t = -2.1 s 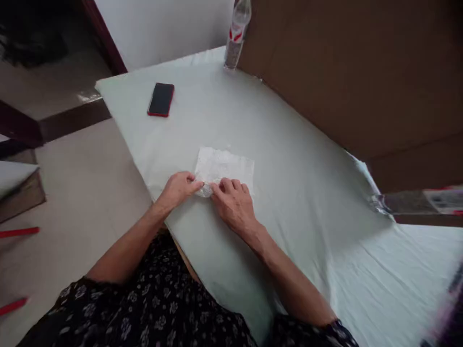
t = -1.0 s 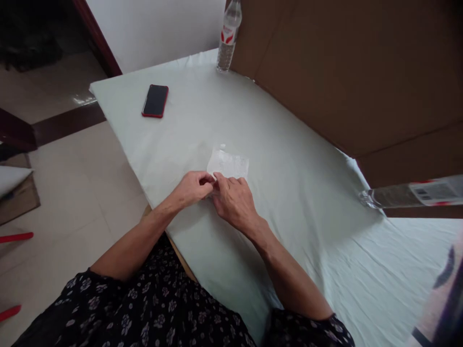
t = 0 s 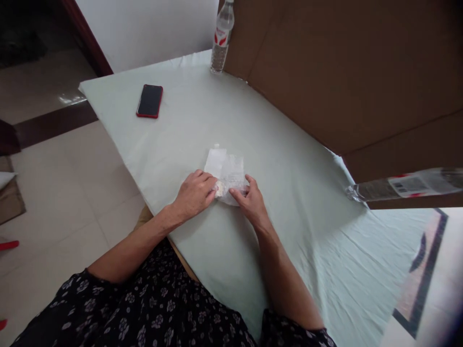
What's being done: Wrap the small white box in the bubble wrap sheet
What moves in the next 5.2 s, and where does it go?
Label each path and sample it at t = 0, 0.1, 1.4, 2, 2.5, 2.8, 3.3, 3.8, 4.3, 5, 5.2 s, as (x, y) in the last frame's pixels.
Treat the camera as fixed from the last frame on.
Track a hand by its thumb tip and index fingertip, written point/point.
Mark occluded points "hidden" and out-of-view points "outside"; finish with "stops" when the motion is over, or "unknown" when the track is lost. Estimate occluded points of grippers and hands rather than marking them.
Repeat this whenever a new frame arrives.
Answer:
bubble wrap sheet: (226, 174) (226, 175) (224, 167) (217, 170) (217, 172) (217, 170) (217, 172) (217, 182) (215, 196) (211, 193) (209, 193)
small white box with red logo: (219, 188) (219, 189) hidden hidden hidden hidden hidden hidden (214, 199) (211, 198) (210, 197)
left hand: (215, 188)/(216, 188) (215, 187)/(214, 189) (215, 189)/(216, 191) (210, 187)/(209, 183) (213, 188)/(211, 190) (215, 189)/(220, 177) (215, 188)/(218, 184) (214, 187)/(212, 166) (201, 197)/(214, 187) (214, 186)/(216, 181) (212, 180)/(214, 182)
right hand: (230, 189)/(243, 175) (230, 188)/(242, 173) (225, 183)/(238, 163) (220, 194)/(224, 167) (231, 172)/(235, 171) (216, 167)/(222, 168) (216, 161)/(221, 162) (220, 182)/(222, 184) (218, 207)/(215, 197) (219, 184)/(218, 189) (217, 184)/(215, 186)

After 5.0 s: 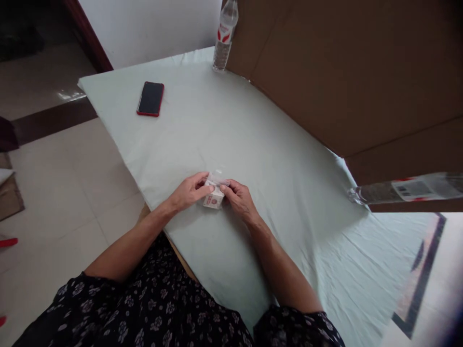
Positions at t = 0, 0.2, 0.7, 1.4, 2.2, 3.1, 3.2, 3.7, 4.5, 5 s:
small white box with red logo: (213, 199) (212, 198) (212, 197) (213, 192) (212, 194) (210, 190) (210, 190) (212, 190) (213, 185) (213, 185)
left hand: (216, 187)/(218, 181) (214, 181)/(216, 182) (211, 180)/(207, 184) (211, 188)/(207, 167) (210, 188)/(208, 166) (196, 180)/(199, 170) (191, 183)/(196, 173) (202, 191)/(202, 170) (200, 189)/(201, 170) (204, 191)/(208, 174)
right hand: (221, 185)/(219, 190) (219, 185)/(217, 186) (210, 199)/(213, 188) (209, 194)/(219, 167) (215, 170)/(216, 161) (234, 211)/(229, 207) (234, 204)/(233, 196) (207, 203)/(217, 168) (210, 197)/(221, 171) (220, 186)/(218, 182)

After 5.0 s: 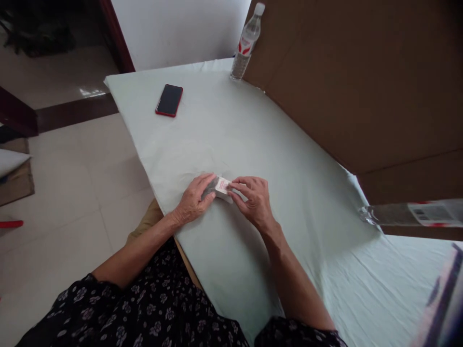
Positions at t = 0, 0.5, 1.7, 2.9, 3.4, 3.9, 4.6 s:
bubble wrap sheet: (221, 188) (222, 188) (228, 196) (234, 191) (232, 178) (240, 179) (233, 184)
small white box with red logo: (223, 188) (224, 188) (219, 211) (224, 203) (231, 193) stops
left hand: (214, 194)/(218, 177) (216, 195)/(220, 180) (224, 179)/(223, 174) (227, 185)/(221, 182) (206, 158)/(206, 149) (212, 187)/(224, 170) (216, 198)/(217, 199)
right hand: (230, 190)/(228, 186) (230, 185)/(230, 189) (245, 141)/(243, 147) (245, 172)/(242, 180) (268, 166)/(270, 161) (254, 192)/(244, 186) (217, 232)/(209, 229)

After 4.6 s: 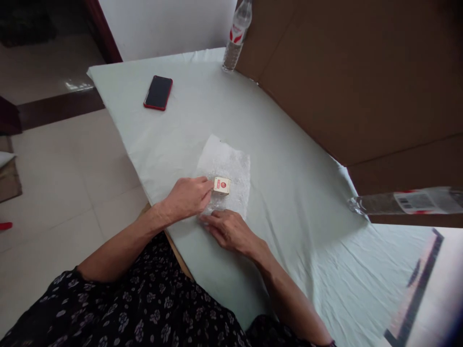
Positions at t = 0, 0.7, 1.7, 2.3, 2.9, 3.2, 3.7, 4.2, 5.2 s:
bubble wrap sheet: (225, 177) (222, 189) (221, 185) (221, 185) (221, 185) (221, 185) (221, 185) (221, 185) (223, 171)
small white box with red logo: (221, 186) (279, 195) (288, 204) (288, 204) (283, 202) (232, 189) (220, 189) stops
left hand: (208, 192)/(209, 194) (209, 205)/(206, 189) (212, 196)/(210, 170) (206, 204)/(206, 177) (206, 208)/(207, 184) (207, 209)/(208, 180) (207, 210)/(208, 180) (191, 223)/(202, 200) (220, 187)/(218, 190)
right hand: (209, 226)/(201, 223) (275, 198)/(285, 187) (222, 188)/(226, 174) (242, 197)/(243, 183) (279, 206)/(287, 193) (233, 198)/(234, 181) (220, 197)/(217, 179) (226, 225)/(224, 204) (229, 190)/(230, 194)

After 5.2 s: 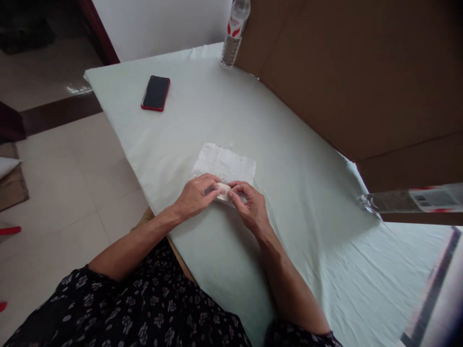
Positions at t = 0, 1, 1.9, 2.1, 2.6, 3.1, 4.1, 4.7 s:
bubble wrap sheet: (224, 172) (226, 183) (223, 178) (224, 177) (230, 176) (236, 186) (229, 186) (230, 185)
small white box with red logo: (223, 191) (219, 198) (206, 194) (206, 195) (214, 196) (223, 198) stops
left hand: (221, 189)/(219, 192) (211, 188)/(214, 191) (198, 189)/(189, 179) (200, 188)/(194, 188) (210, 191)/(205, 188) (211, 201)/(222, 206) (219, 202)/(220, 201) (219, 201)/(221, 201)
right hand: (231, 192)/(232, 196) (232, 198)/(232, 192) (214, 203)/(208, 194) (214, 202)/(208, 194) (212, 206)/(212, 196) (248, 208)/(247, 200) (243, 199)/(250, 186) (236, 196)/(239, 192)

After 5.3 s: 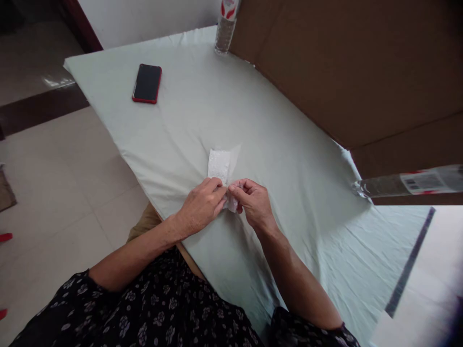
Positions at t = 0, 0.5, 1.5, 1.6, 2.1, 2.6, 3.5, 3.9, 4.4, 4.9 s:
bubble wrap sheet: (223, 175) (219, 175) (219, 177) (219, 177) (221, 178) (221, 190) (221, 191) (218, 194) stops
left hand: (221, 198)/(226, 196) (221, 195)/(216, 191) (222, 194)/(226, 190) (222, 194)/(227, 190) (220, 194)/(225, 189) (218, 194)/(216, 171) (214, 195)/(216, 187) (215, 187)/(210, 192) (215, 189)/(217, 185) (217, 188)/(216, 188)
right hand: (229, 185)/(232, 190) (230, 199)/(221, 183) (232, 171)/(233, 168) (225, 168)/(228, 167) (221, 165)/(223, 168) (224, 187)/(220, 187) (224, 196)/(221, 187) (221, 186)/(218, 188) (223, 195)/(225, 184) (213, 209)/(219, 187)

